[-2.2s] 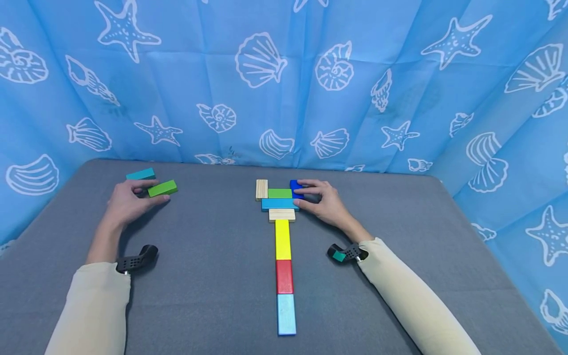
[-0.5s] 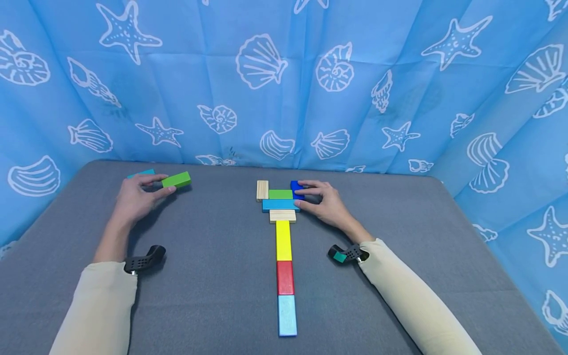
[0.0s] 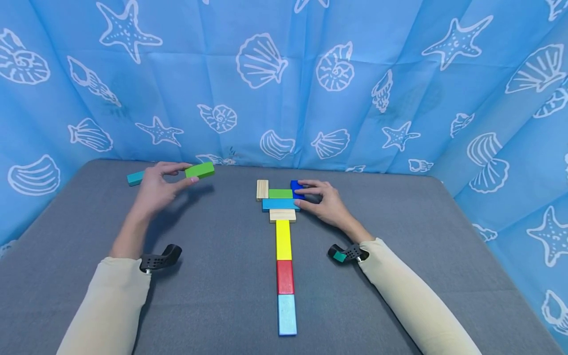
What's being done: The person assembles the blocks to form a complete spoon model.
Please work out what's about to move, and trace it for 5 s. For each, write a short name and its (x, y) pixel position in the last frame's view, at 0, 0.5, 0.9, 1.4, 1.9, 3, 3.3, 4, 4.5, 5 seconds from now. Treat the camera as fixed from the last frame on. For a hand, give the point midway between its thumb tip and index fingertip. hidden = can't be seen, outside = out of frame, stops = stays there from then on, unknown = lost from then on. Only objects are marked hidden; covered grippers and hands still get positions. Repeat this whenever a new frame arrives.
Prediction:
green wooden block: (200, 171) (225, 174) (241, 181) (254, 185) (273, 182) (280, 184) stops
left hand: (200, 173) (224, 176) (240, 182) (254, 186) (274, 181) (282, 180) (281, 181) (280, 180) (272, 175) (245, 172)

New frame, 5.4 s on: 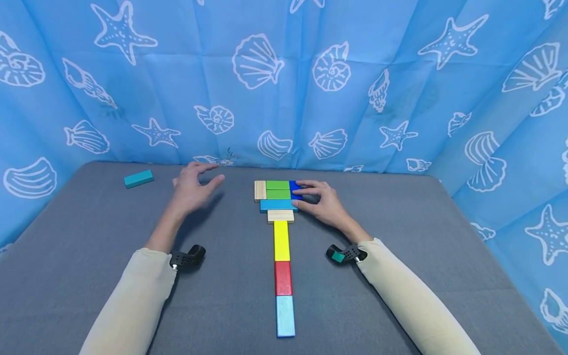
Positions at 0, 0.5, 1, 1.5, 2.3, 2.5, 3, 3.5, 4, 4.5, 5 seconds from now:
teal wooden block: (138, 178) (138, 178) (138, 178) (140, 178) (146, 181) (147, 182) (150, 182) (154, 182) (160, 180) (179, 169) (205, 165)
left hand: (224, 171) (190, 165) (157, 168) (145, 175) (150, 180) (149, 180) (147, 180) (150, 181) (159, 180) (179, 169) (205, 165)

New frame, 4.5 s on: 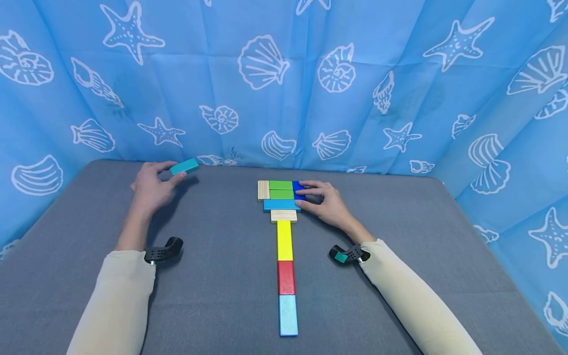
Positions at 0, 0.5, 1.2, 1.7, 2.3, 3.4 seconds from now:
teal wooden block: (185, 168) (210, 164) (261, 165) (278, 167) (280, 175) (281, 176)
left hand: (184, 168) (210, 165) (263, 166) (281, 167) (282, 172) (281, 173)

